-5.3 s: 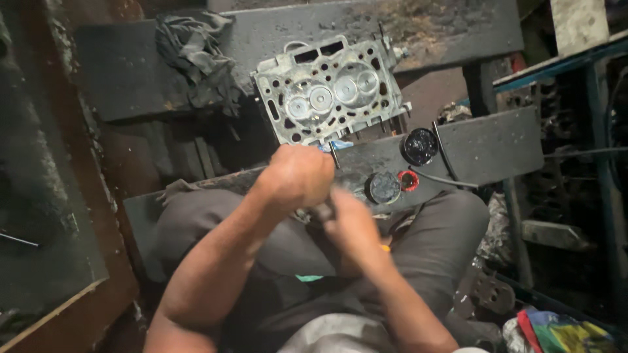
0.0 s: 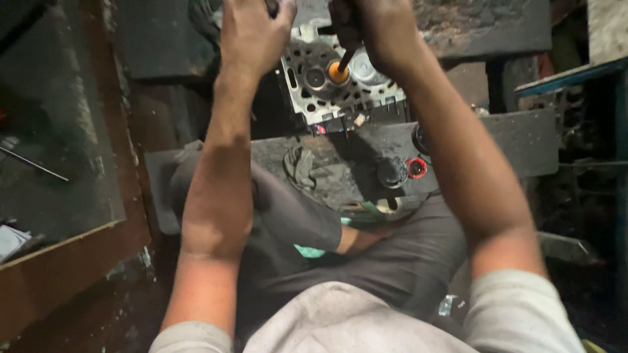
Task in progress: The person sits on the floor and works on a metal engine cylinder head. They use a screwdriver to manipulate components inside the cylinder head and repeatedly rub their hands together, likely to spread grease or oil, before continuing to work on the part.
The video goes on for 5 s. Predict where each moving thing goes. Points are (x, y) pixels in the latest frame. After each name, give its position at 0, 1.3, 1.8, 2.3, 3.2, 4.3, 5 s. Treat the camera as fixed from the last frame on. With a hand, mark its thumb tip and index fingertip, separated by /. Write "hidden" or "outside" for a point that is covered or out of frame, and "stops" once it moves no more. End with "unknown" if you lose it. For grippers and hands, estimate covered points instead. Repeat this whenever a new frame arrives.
valve lapping stick with orange suction cup: (346, 59) (365, 54) (372, 47) (342, 54) (352, 45) (347, 47) (341, 63)
left hand: outside outside outside outside outside outside (352, 36)/outside
right hand: outside/(348, 18) (391, 34)/(379, 35) (369, 31)/(368, 30) (337, 58)/(335, 46) (370, 47)/(364, 44) (337, 41)/(341, 32) outside

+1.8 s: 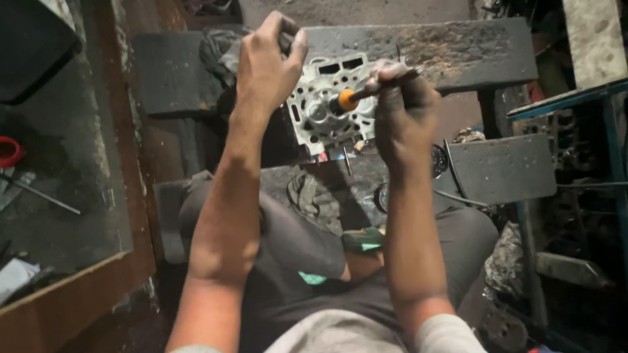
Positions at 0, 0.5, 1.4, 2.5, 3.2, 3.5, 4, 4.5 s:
valve lapping stick with orange suction cup: (373, 89) (345, 95) (355, 88) (351, 91) (344, 103) (343, 104) (341, 105) (351, 117)
left hand: (300, 32)/(291, 32) (303, 42)/(294, 41) (304, 42)/(296, 43) (301, 33)/(292, 34) (355, 82)/(355, 43) (363, 53)/(373, 24) (385, 103)/(378, 62) (401, 124)/(388, 76)
right hand: (370, 76)/(369, 75) (340, 98)/(338, 88) (371, 89)/(365, 87) (342, 88)/(344, 78) (412, 17)/(383, 32) (398, 37)/(370, 22) (398, 44)/(376, 20) (392, 62)/(376, 39)

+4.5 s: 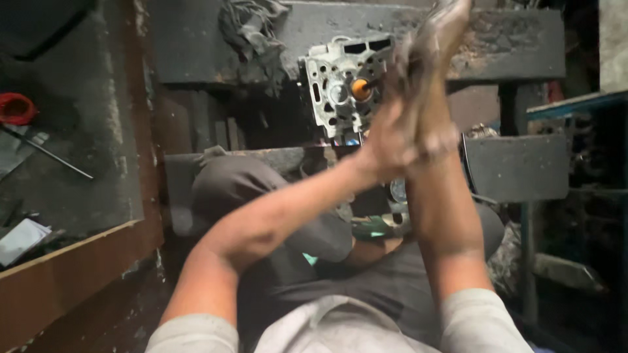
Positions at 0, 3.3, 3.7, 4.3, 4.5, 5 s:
left hand: (428, 93)/(417, 38) (385, 48)/(374, 48) unknown
right hand: (429, 18)/outside (414, 210)/(402, 171) (411, 185)/(409, 125) (350, 183)/(335, 124) (346, 177)/(338, 118) (365, 158)/(370, 95)

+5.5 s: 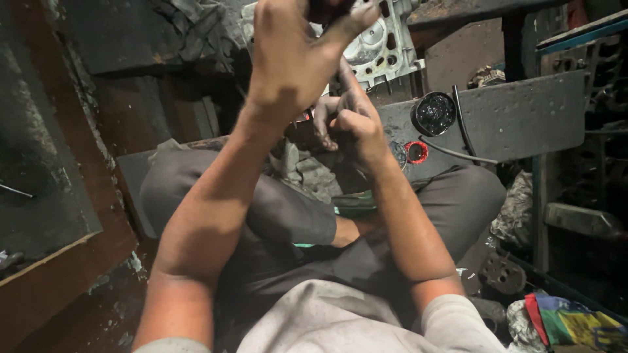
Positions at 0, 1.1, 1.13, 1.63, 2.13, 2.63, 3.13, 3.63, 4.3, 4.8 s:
left hand: (365, 16)/(343, 5) (359, 21)/(345, 14) (355, 18)/(345, 17) (346, 0)/(337, 11) (364, 17)/(347, 5) (350, 11)/(347, 13) (349, 25)/(343, 9) (317, 23)/(310, 32) (310, 36)/(308, 32) unknown
right hand: (340, 121)/(332, 45) (335, 122)/(333, 44) (335, 122)/(333, 45) (330, 121)/(332, 42) (336, 116)/(331, 45) (329, 117)/(334, 46) (448, 145)/(446, 96) (429, 182)/(412, 151) stops

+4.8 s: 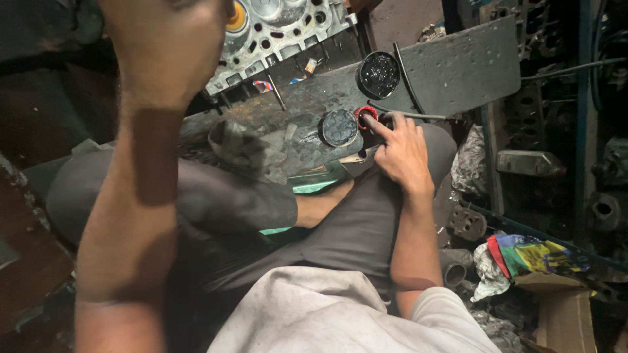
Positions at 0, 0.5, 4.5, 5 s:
small crumpled grey-green rag: (250, 147) hidden (229, 150) (212, 163)
right hand: (385, 148)/(367, 117) (314, 76)/(294, 32) (251, 170)/(246, 157) (250, 129)/(254, 87)

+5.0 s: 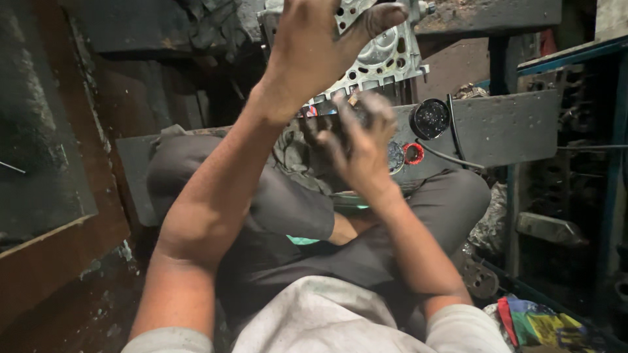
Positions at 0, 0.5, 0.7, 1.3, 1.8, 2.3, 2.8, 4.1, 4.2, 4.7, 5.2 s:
valve lapping stick with orange suction cup: hidden hidden hidden hidden (372, 11) (332, 57) (328, 29) hidden hidden (355, 35) (347, 19)
right hand: (323, 137)/(338, 103) (335, 95)/(338, 74) (411, 87)/(396, 56) (319, 145)/(315, 124) (310, 174)/(307, 160) outside (373, 5)/outside (390, 13)/outside outside outside (381, 5)/outside

